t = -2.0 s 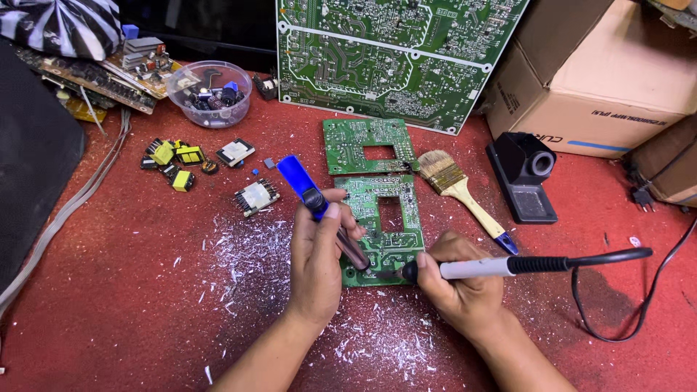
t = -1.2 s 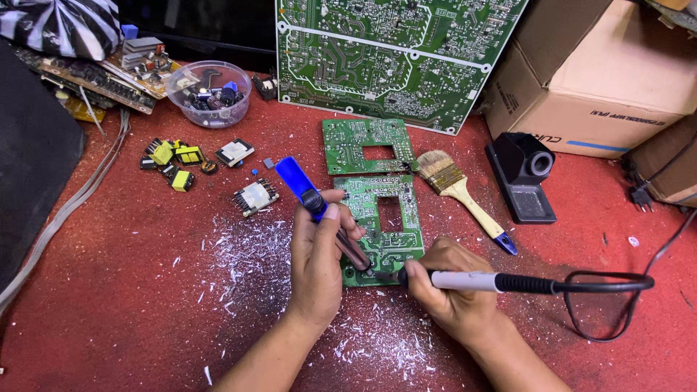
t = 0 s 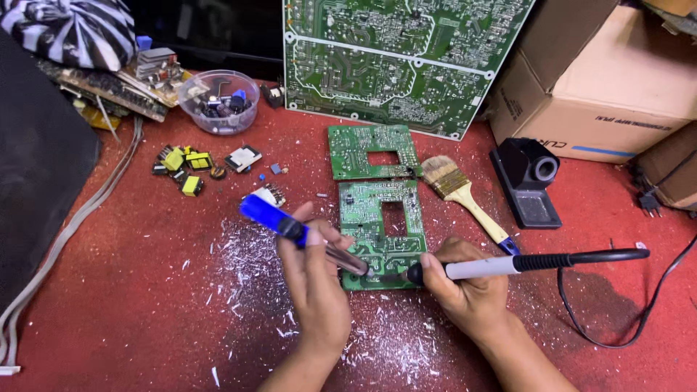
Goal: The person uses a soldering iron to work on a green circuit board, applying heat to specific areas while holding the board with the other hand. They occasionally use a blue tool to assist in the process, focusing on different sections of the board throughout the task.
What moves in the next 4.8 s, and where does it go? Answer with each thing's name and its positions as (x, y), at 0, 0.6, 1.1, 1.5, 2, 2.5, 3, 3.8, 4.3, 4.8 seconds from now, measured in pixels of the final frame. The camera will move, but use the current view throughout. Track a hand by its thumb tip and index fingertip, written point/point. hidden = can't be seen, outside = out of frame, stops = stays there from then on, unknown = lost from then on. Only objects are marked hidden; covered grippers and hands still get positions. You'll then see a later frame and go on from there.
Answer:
blue desoldering pump: (305, 237) (314, 237) (326, 238) (375, 246) (264, 248) (257, 237) (295, 231) (313, 233) stops
grey and black soldering iron: (475, 268) (471, 280) (483, 253) (515, 243) (523, 242) (502, 237) (489, 239) (475, 267) (445, 237) (432, 237)
left hand: (311, 239)/(309, 209) (321, 240)/(318, 211) (333, 242)/(333, 213) (394, 264)/(400, 244) (207, 251)/(291, 266) (242, 226)/(247, 204) (274, 224)/(309, 214) (299, 228)/(327, 218) (306, 229)/(331, 218) (305, 228)/(330, 217)
right hand: (425, 260)/(438, 274) (419, 264)/(431, 280) (435, 245)/(437, 266) (465, 229)/(467, 248) (475, 227)/(476, 243) (455, 230)/(457, 248) (442, 235)/(443, 255) (424, 264)/(428, 269) (398, 241)/(415, 261) (389, 246)/(404, 260)

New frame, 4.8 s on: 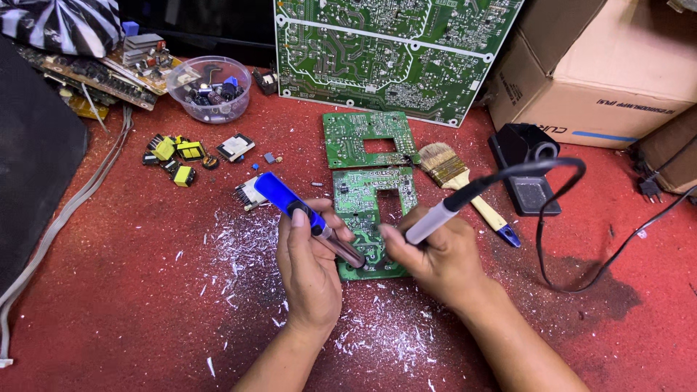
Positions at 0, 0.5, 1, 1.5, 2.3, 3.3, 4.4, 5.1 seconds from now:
blue desoldering pump: (311, 222) (314, 224) (316, 223) (319, 224) (399, 243) (238, 223) (282, 225) (285, 227)
grey and black soldering iron: (428, 224) (447, 284) (492, 306) (503, 290) (543, 279) (497, 262) (477, 279) (480, 281)
green circuit board with upright cutout: (378, 223) (378, 223) (378, 223) (378, 223) (379, 220) (364, 237) stops
left hand: (298, 217)/(324, 205) (300, 219)/(328, 208) (303, 219)/(329, 208) (307, 224)/(335, 210) (408, 261)/(410, 237) (222, 215)/(223, 186) (266, 223)/(295, 211) (270, 223)/(300, 209)
right hand: (384, 234)/(400, 248) (398, 270)/(412, 275) (437, 290)/(432, 274) (447, 281)/(451, 272) (487, 256)/(493, 256) (457, 258)/(444, 250) (430, 276)/(427, 264) (432, 276)/(429, 267)

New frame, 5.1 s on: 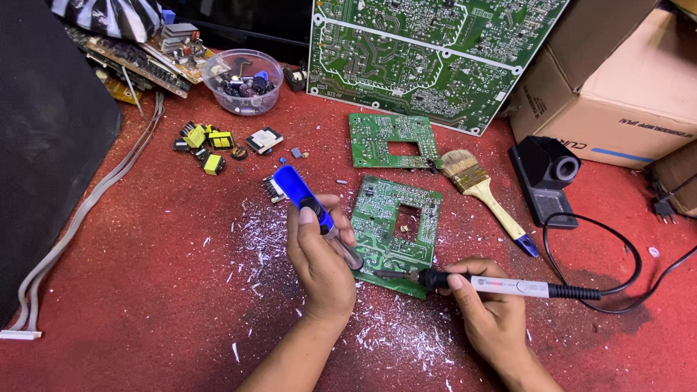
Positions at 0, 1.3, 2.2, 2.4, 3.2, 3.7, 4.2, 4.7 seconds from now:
blue desoldering pump: (319, 219) (307, 209) (303, 223) (309, 222) (358, 228) (272, 252) (276, 237) (321, 232)
grey and black soldering iron: (501, 285) (462, 259) (453, 235) (452, 236) (544, 261) (541, 279) (527, 279) (516, 284)
left hand: (306, 214)/(334, 203) (300, 205)/(317, 189) (306, 222)/(307, 196) (312, 221)/(314, 197) (375, 245)/(382, 229) (205, 274)/(295, 263) (256, 227)/(264, 204) (303, 231)/(336, 214)
right hand: (453, 277)/(450, 269) (412, 275)/(414, 263) (402, 263)/(404, 250) (401, 262)/(403, 250) (493, 251)/(487, 246) (493, 260)/(488, 262) (479, 266)/(476, 267) (467, 271)/(465, 267)

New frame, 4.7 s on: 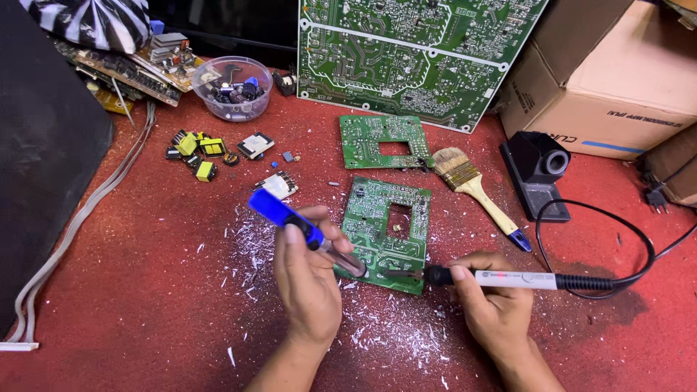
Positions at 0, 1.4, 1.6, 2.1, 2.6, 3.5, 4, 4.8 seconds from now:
blue desoldering pump: (309, 234) (330, 238) (329, 238) (331, 238) (319, 184) (326, 202) (316, 200) (299, 198)
grey and black soldering iron: (506, 279) (507, 278) (507, 278) (501, 269) (468, 211) (493, 222) (493, 222) (499, 220)
left hand: (292, 233)/(324, 216) (322, 237)/(347, 221) (323, 238)/(348, 220) (324, 238)/(351, 221) (330, 179)/(330, 157) (338, 201)/(341, 182) (325, 196)/(330, 178) (298, 187)/(313, 174)
right hand: (458, 268)/(456, 264) (458, 264)/(458, 266) (458, 264)/(457, 265) (451, 262)/(451, 263) (421, 219)/(442, 245) (446, 219)/(448, 244) (445, 219)/(447, 245) (452, 215)/(451, 226)

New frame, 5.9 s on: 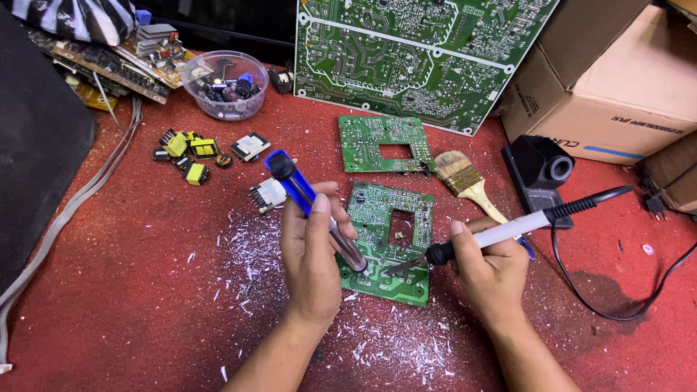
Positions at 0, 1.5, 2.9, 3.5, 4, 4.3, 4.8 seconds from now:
blue desoldering pump: (316, 211) (330, 215) (328, 210) (334, 217) (364, 226) (397, 248) (277, 216)
grey and black soldering iron: (502, 232) (471, 242) (491, 260) (506, 269) (529, 248) (525, 245) (520, 233)
left hand: (319, 201)/(333, 188) (333, 213)/(351, 197) (329, 209)/(334, 184) (337, 214)/(338, 188) (382, 241)/(388, 217) (416, 264)/(426, 237) (254, 197)/(304, 225)
right hand: (457, 226)/(456, 248) (417, 240)/(426, 256) (429, 270)/(431, 262) (445, 280)/(438, 264) (465, 253)/(462, 238) (465, 243)/(462, 232) (467, 231)/(461, 230)

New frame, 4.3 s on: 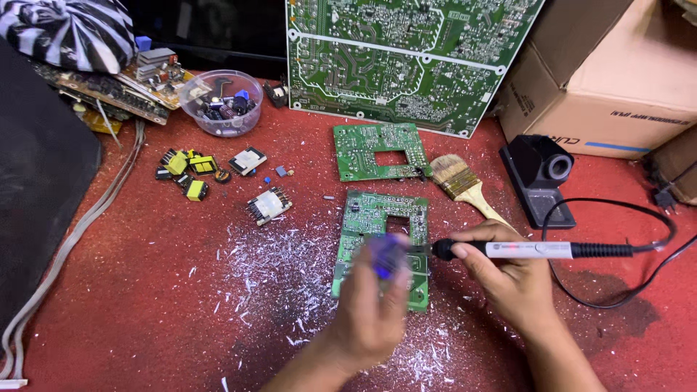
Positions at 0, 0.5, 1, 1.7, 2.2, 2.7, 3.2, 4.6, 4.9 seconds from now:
blue desoldering pump: (384, 258) (262, 232) (281, 230) (308, 230) (318, 231) (320, 232) (317, 229) (282, 237) (277, 232)
grey and black soldering iron: (517, 249) (513, 236) (499, 233) (499, 237) (494, 266) (475, 254) (482, 250) (507, 233) (503, 232)
left hand: (403, 274)/(413, 246) (237, 216)/(290, 240) (253, 214)/(286, 195) (293, 219)/(319, 204) (312, 225)/(334, 207) (317, 228)/(336, 209) (329, 231)/(327, 204) (231, 251)/(309, 246) (262, 214)/(281, 200)
right hand: (457, 249)/(454, 238) (461, 237)/(455, 236) (448, 239)/(450, 240) (449, 241)/(452, 248) (433, 263)/(447, 266) (420, 267)/(426, 260) (427, 275)/(430, 258) (457, 238)/(459, 248) (452, 234)/(455, 250)

